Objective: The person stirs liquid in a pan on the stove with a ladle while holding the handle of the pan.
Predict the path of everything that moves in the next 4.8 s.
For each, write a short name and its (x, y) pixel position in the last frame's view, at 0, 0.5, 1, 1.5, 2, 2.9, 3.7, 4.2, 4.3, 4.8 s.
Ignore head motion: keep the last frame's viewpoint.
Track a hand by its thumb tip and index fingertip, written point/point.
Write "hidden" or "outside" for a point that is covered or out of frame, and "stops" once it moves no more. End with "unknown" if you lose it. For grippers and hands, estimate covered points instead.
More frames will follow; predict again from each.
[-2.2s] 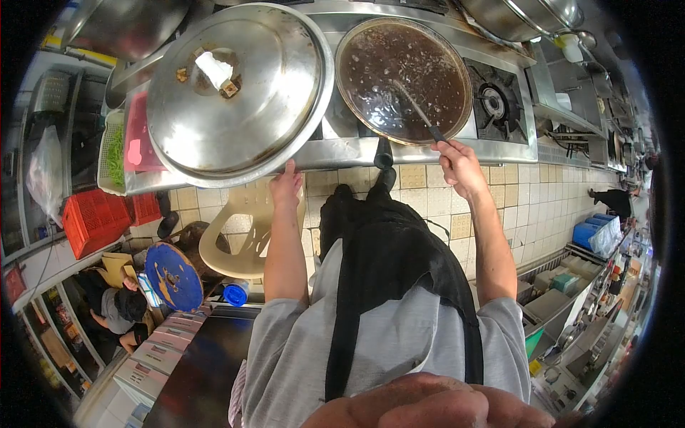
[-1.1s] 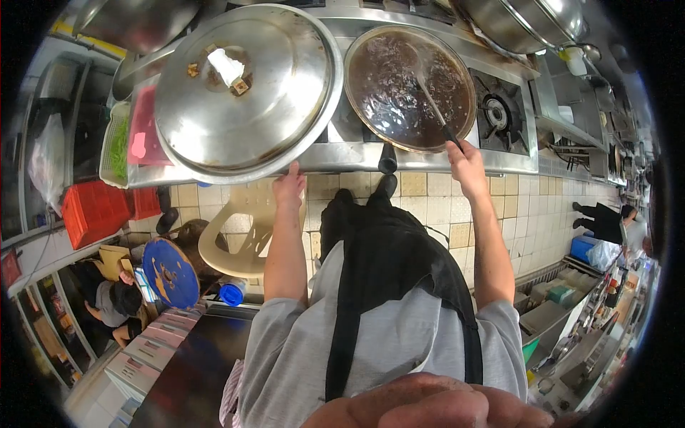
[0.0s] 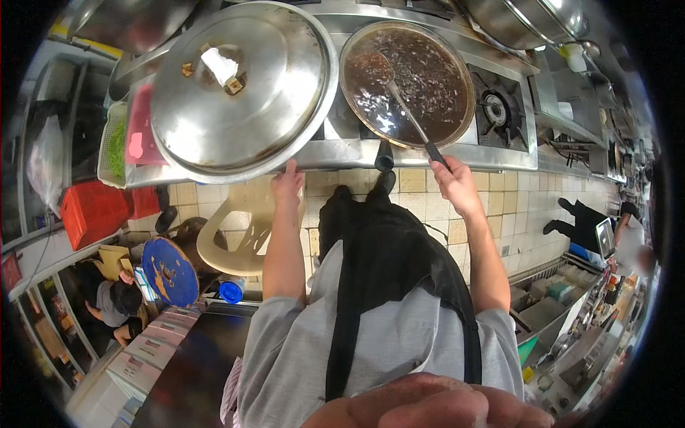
metal ladle with black handle: (408, 113) (417, 127) (444, 132) (445, 131) (436, 143) (439, 139) (425, 139) (414, 134) (413, 136) (412, 141)
left hand: (292, 157)/(295, 169) (298, 181)/(303, 190) (326, 232)/(324, 238) (389, 181)/(352, 175) (396, 166)/(369, 155) (381, 162)/(358, 151) stops
right hand: (435, 163)/(431, 168) (453, 181)/(452, 179) (476, 163)/(473, 155) (474, 157)/(470, 147) (468, 173)/(465, 165) (475, 174)/(463, 176) (463, 171)/(450, 174) (454, 176)/(445, 173) (452, 179)/(445, 174) (449, 183)/(445, 174)

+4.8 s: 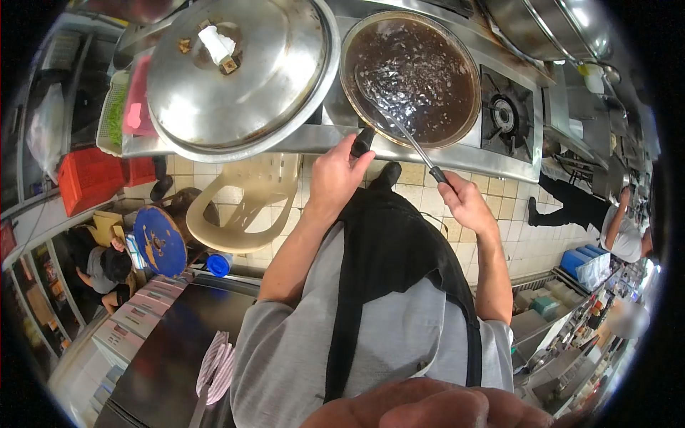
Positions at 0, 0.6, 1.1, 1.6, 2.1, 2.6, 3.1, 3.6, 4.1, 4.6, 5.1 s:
metal ladle with black handle: (409, 137) (409, 142) (409, 136) (413, 140) (421, 130) (458, 132) (453, 136) (430, 136) (413, 134) (409, 131) (398, 126)
right hand: (441, 185)/(439, 175) (444, 193)/(446, 190) (440, 182)/(444, 178) (442, 187)/(447, 182) (446, 171)/(450, 163) (471, 169)/(474, 169) (465, 176)/(459, 176) (455, 178)/(443, 180) (443, 173)/(429, 178) (438, 170)/(425, 174) (424, 167)/(419, 170)

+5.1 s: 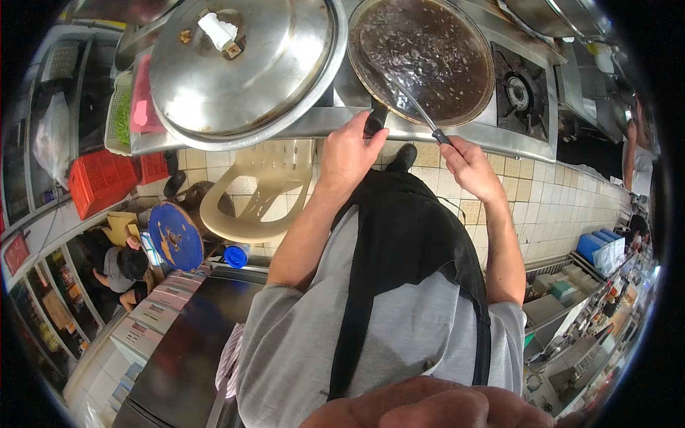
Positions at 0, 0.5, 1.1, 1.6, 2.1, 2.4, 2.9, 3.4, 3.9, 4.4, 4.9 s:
metal ladle with black handle: (413, 103) (413, 103) (426, 115) (435, 102) (426, 101) (420, 100) (413, 105) (412, 107) (412, 108) (415, 107) (417, 96)
right hand: (443, 145)/(438, 148) (442, 149)/(448, 148) (463, 162)/(455, 159) (468, 150)/(456, 152) (457, 142)/(444, 146) (453, 140)/(441, 144) (444, 151)/(439, 153) (441, 154)/(446, 154) (442, 158)/(449, 154) (442, 155)/(450, 151) (446, 140)/(451, 137)

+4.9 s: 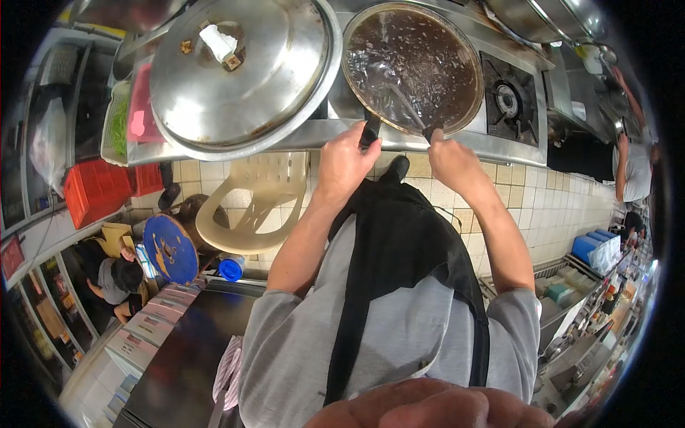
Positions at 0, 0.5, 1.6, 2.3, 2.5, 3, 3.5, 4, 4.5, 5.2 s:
metal ladle with black handle: (409, 107) (418, 125) (423, 101) (450, 108) (454, 113) (462, 136) (464, 146) (474, 134) (458, 98) (486, 118)
left hand: (378, 142)/(363, 124) (378, 141)/(361, 124) (382, 144)/(361, 123) (360, 157)/(340, 137) (348, 175)/(329, 157) (341, 180)/(326, 171) (342, 183)/(327, 175) (331, 197)/(317, 190) (322, 203)/(308, 199) (320, 203)/(309, 201)
right hand: (437, 148)/(442, 145) (444, 167)/(451, 162) (442, 129)/(438, 139) (468, 137)/(452, 141) (472, 147)/(458, 150) (478, 173)/(465, 168) (472, 196)/(470, 186) (490, 186)/(497, 164) (478, 142)/(481, 123) (499, 151)/(497, 148)

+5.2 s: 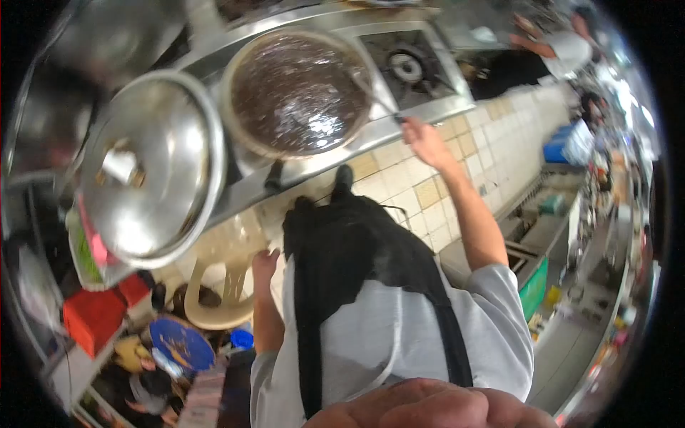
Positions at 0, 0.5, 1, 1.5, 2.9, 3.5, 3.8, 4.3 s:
metal ladle with black handle: (379, 102) (373, 122) (352, 136) (337, 151) (353, 98) (329, 107) (324, 121) (316, 140)
left hand: (279, 250)/(270, 252) (278, 251)/(266, 250) (282, 253)/(272, 255) (280, 256)/(270, 259) (278, 259)/(268, 262) (279, 199)/(249, 187) (285, 187)/(257, 175) (283, 185)/(259, 172)
right hand: (406, 126)/(405, 123) (397, 154)/(399, 150) (380, 168)/(379, 166) (369, 177)/(364, 175) (375, 132)/(374, 124) (359, 141)/(359, 133) (355, 152)/(352, 144) (352, 171)/(349, 169)

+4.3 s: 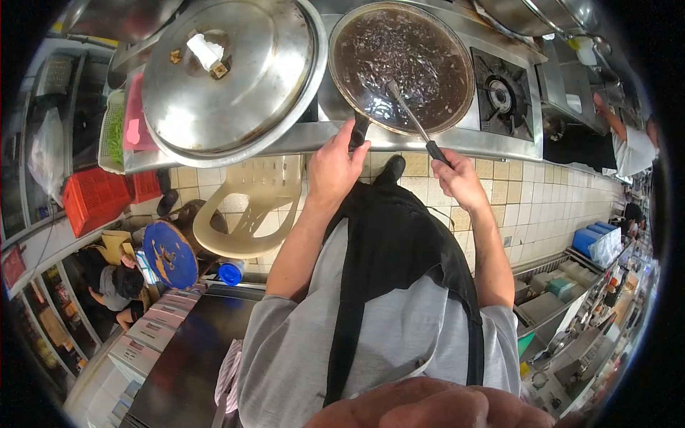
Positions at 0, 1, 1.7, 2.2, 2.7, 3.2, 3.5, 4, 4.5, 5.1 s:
metal ladle with black handle: (413, 119) (418, 124) (439, 142) (431, 152) (419, 135) (421, 140) (427, 138) (421, 142) (416, 146) (423, 140)
right hand: (434, 162)/(430, 159) (455, 182)/(445, 179) (466, 198)/(461, 194) (458, 201)/(454, 202) (450, 192)/(445, 187) (458, 192)/(445, 192) (462, 190)/(447, 191) (461, 188)/(444, 192) (454, 182)/(438, 189) (449, 170)/(440, 177)

